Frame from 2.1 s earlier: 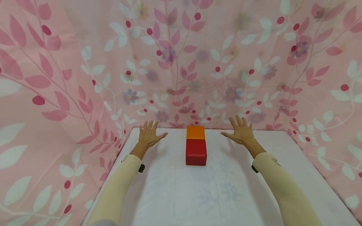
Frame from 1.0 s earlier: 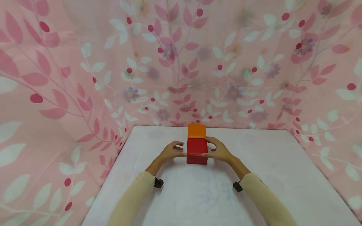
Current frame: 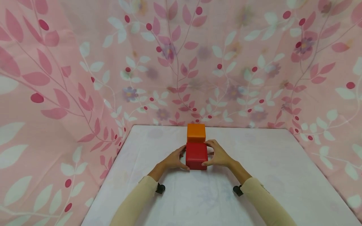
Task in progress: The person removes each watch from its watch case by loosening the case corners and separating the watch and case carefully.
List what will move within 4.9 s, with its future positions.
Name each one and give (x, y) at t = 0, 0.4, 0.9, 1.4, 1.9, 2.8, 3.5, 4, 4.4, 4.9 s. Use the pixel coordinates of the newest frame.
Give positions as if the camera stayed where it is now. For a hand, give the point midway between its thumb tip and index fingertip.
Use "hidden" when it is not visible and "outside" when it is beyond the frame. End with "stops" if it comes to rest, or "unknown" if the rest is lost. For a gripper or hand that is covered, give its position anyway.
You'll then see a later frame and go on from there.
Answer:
right hand: (201, 153) (202, 153) (201, 150) (201, 146) (201, 141) (204, 135) stops

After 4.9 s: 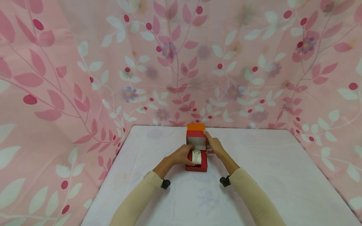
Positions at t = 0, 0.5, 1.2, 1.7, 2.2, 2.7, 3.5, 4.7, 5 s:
left hand: (195, 158) (196, 159) (195, 158) (193, 155) (194, 152) (194, 151) (196, 150) (197, 154) (197, 153)
right hand: (204, 136) (204, 137) (203, 137) (203, 138) (206, 136) (195, 151) (194, 149) (198, 154) (197, 153)

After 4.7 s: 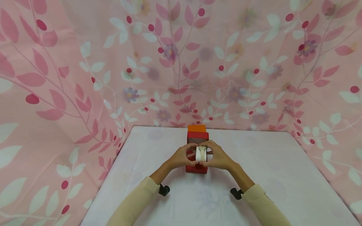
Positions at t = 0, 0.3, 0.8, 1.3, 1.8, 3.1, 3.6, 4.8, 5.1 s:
gold watch with cream strap: (202, 153) (202, 152) (201, 152) (203, 156) (205, 156) (214, 152) (213, 160) stops
right hand: (198, 155) (198, 155) (196, 154) (201, 157) (202, 154) (214, 149) (212, 155) stops

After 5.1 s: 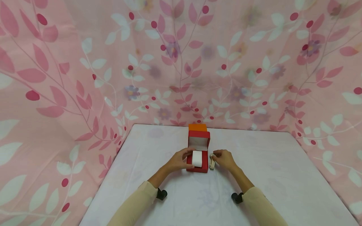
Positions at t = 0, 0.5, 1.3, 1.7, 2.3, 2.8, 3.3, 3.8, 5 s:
orange watch case: (198, 127) (198, 127) (198, 127) (198, 127) (198, 127) (198, 127) (198, 127) (197, 128) (212, 136)
right hand: (212, 155) (213, 146) (213, 146) (211, 146) (211, 145) (211, 133) (205, 130) (202, 130) (216, 134)

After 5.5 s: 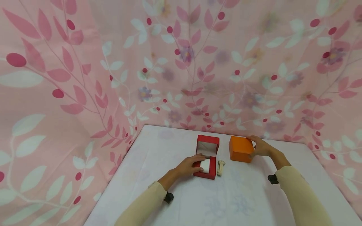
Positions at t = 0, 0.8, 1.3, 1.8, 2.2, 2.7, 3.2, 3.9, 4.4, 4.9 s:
orange watch case: (241, 149) (246, 163) (249, 171) (249, 171) (250, 171) (249, 171) (250, 170) (249, 164) stops
left hand: (203, 165) (215, 170) (238, 176) (245, 173) (245, 173) (245, 173) (245, 173) (243, 172) (244, 172) (247, 173)
right hand: (246, 148) (252, 162) (255, 171) (255, 170) (255, 170) (256, 169) (255, 166) (258, 151) (258, 148) (258, 148)

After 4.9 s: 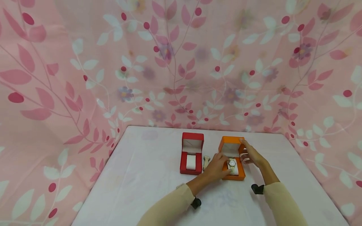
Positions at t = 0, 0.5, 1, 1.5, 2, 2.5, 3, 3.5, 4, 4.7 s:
left hand: (230, 167) (231, 168) (231, 167) (232, 167) (233, 166) (231, 158) (227, 157) (225, 157) (228, 158) (228, 162)
right hand: (240, 142) (240, 143) (240, 143) (240, 142) (240, 143) (240, 146) (244, 138) (230, 156) (230, 161) (228, 163)

